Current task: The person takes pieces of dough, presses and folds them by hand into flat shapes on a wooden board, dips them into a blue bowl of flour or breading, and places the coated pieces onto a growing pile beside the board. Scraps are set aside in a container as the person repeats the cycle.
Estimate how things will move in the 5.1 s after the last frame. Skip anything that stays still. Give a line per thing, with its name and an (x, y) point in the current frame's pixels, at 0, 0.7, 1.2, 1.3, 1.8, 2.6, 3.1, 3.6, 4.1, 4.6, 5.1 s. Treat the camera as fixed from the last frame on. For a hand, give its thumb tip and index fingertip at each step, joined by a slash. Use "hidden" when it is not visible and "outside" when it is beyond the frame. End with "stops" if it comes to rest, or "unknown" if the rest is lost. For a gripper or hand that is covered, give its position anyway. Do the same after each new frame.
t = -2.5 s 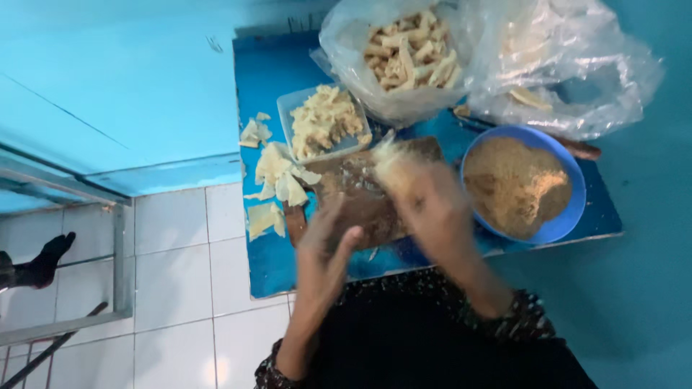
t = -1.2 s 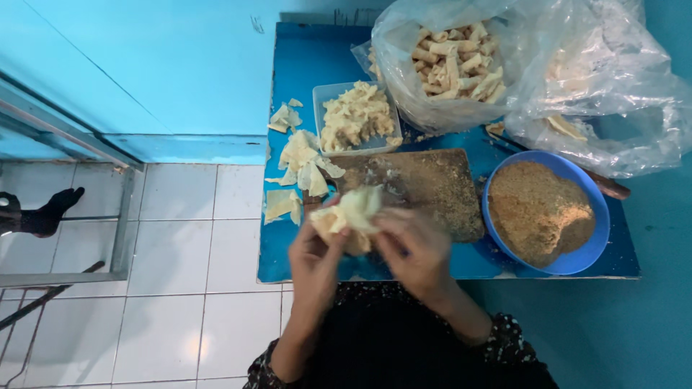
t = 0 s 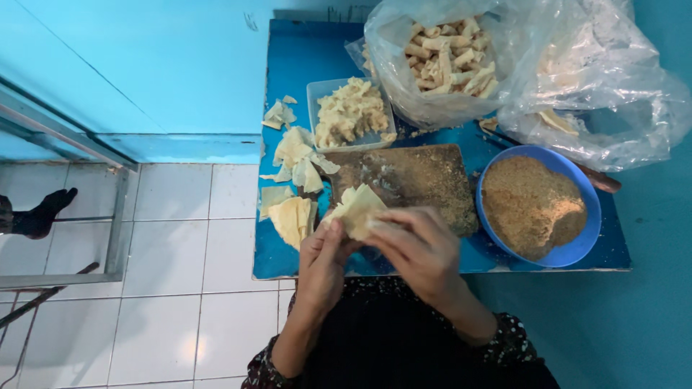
thin bunch of pale dough wrappers: (357, 212) (357, 218) (330, 217) (343, 216) (369, 210) (372, 211) (331, 224) (313, 226) (292, 235) (313, 241) (365, 217)
translucent square dough wrapper: hidden (394, 207) (370, 201) (374, 195) stops
pale thin dough wrapper: hidden hidden hidden hidden hidden hidden (439, 212) (398, 201) (373, 207) stops
left hand: (332, 223)/(354, 213) (344, 225)/(356, 231) (318, 229)/(322, 221) (330, 230)/(339, 224) (367, 235)/(366, 227) (366, 235)/(365, 230) (312, 236)/(307, 229) (293, 240)/(290, 232) (276, 236)/(272, 229) (294, 237)/(293, 230) (350, 233)/(358, 229)
right hand: (377, 235)/(380, 222) (410, 202)/(407, 199) (381, 213)/(381, 191) (378, 224)/(382, 202) (381, 234)/(385, 226) (391, 222)/(398, 197) (455, 199)/(463, 173) (410, 204)/(413, 179) (393, 200)/(392, 185) (385, 230)/(390, 221) (381, 227)/(385, 216)

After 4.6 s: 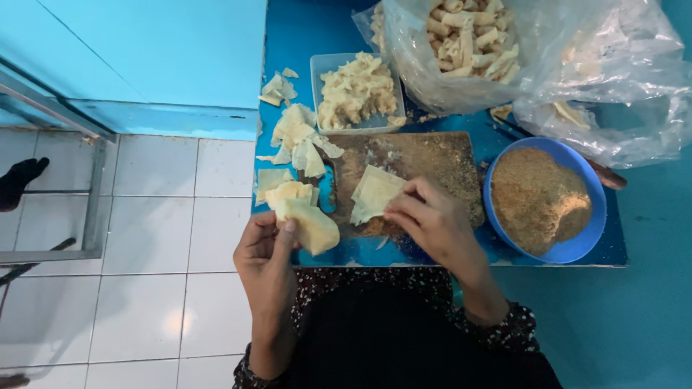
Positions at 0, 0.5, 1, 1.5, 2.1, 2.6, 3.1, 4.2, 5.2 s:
thin bunch of pale dough wrappers: (309, 226) (368, 204) (374, 206) (384, 208) (370, 222) (284, 203) (289, 198) (304, 216) (304, 216)
pale thin dough wrapper: hidden hidden hidden hidden (416, 194) (377, 209) (380, 204) stops
left hand: (290, 222)/(289, 215) (350, 219)/(359, 216) (376, 224)/(371, 219) (386, 221)/(377, 216) (338, 218)/(339, 215) (279, 202)/(263, 202) (276, 201)/(263, 189) (391, 229)/(378, 213) (388, 236)/(377, 211)
right hand: (386, 218)/(391, 209) (382, 215)/(387, 203) (385, 223)/(395, 216) (399, 212)/(394, 205) (443, 192)/(429, 180) (375, 237)/(375, 227) (384, 146)/(366, 126) (374, 130)/(384, 113) (485, 175)/(454, 138)

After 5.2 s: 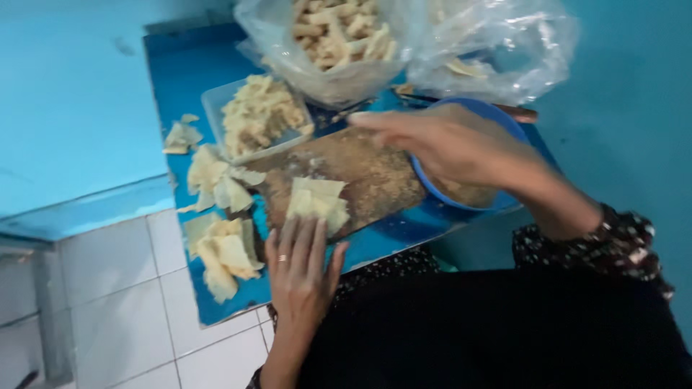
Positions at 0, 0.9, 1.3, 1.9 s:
left hand: (341, 242)/(320, 222) (294, 245)/(282, 238) (297, 244)/(293, 235) (313, 232)/(308, 219)
right hand: (406, 152)/(363, 127) (352, 208)/(358, 183) (353, 222)/(335, 208) (352, 220)/(348, 210)

